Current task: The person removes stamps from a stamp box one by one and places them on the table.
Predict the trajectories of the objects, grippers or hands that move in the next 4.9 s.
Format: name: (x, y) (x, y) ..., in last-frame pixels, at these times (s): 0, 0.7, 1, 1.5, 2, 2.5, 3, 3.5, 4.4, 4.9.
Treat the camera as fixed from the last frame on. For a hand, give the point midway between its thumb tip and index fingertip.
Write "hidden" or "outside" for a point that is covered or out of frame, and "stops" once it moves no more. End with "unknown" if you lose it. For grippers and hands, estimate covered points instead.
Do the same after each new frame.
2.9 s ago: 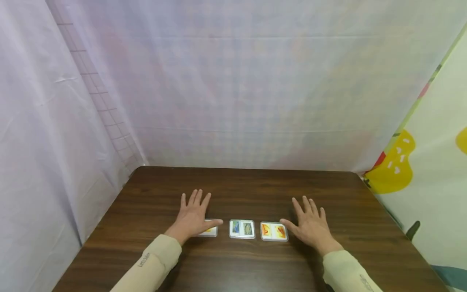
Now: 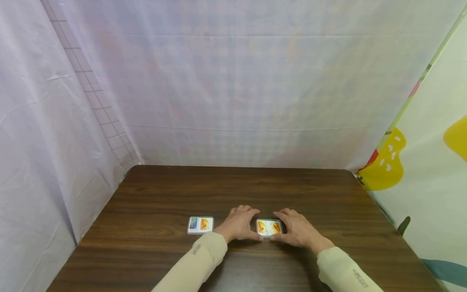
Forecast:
clear plastic stamp box lid: (269, 228) (269, 228) (269, 228) (269, 228) (269, 227) (269, 227) (270, 227) (270, 226) (279, 223) (293, 220)
right hand: (277, 222) (277, 225) (277, 225) (278, 224) (277, 224) (278, 224) (278, 225) (278, 225) (287, 222) (299, 218)

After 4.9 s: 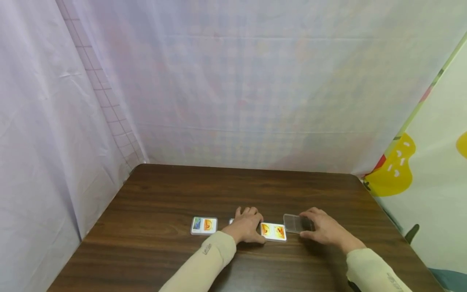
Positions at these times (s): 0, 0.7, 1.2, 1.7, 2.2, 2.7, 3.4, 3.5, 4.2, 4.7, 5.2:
clear plastic stamp box lid: (298, 224) (306, 224) (308, 224) (310, 223) stops
right hand: (304, 222) (313, 223) (314, 223) (317, 221) (314, 216) (304, 211) (293, 217) (291, 219) (287, 223) stops

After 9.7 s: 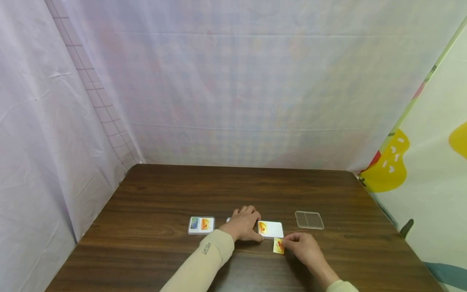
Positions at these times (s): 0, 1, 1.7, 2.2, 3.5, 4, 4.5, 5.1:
right hand: (288, 240) (286, 238) (283, 227) (282, 223) (274, 219) stops

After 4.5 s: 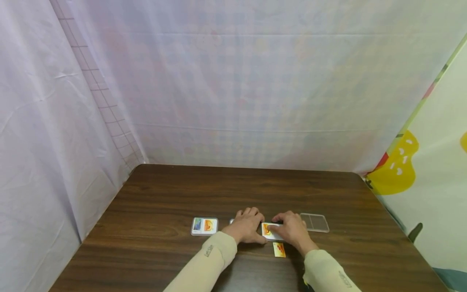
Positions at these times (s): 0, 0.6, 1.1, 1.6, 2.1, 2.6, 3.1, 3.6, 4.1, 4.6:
yellow and red stamp: (268, 230) (270, 228) (270, 228) (271, 227) (271, 226) (270, 226) (272, 225) (279, 229) (287, 234) (294, 244)
right hand: (277, 223) (278, 223) (279, 221) (280, 220) (280, 220) (280, 221) (282, 220) (288, 222) (295, 228) (301, 237)

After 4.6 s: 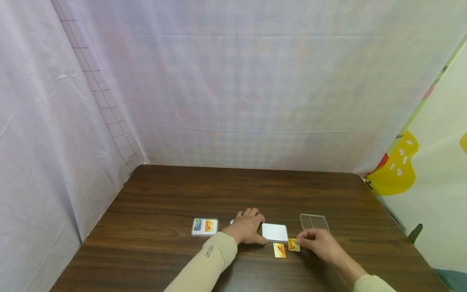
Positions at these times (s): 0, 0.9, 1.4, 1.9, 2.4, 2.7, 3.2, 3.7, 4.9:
right hand: (301, 237) (301, 243) (300, 242) (300, 239) (302, 229) (308, 222) (317, 217) (322, 217) (320, 220)

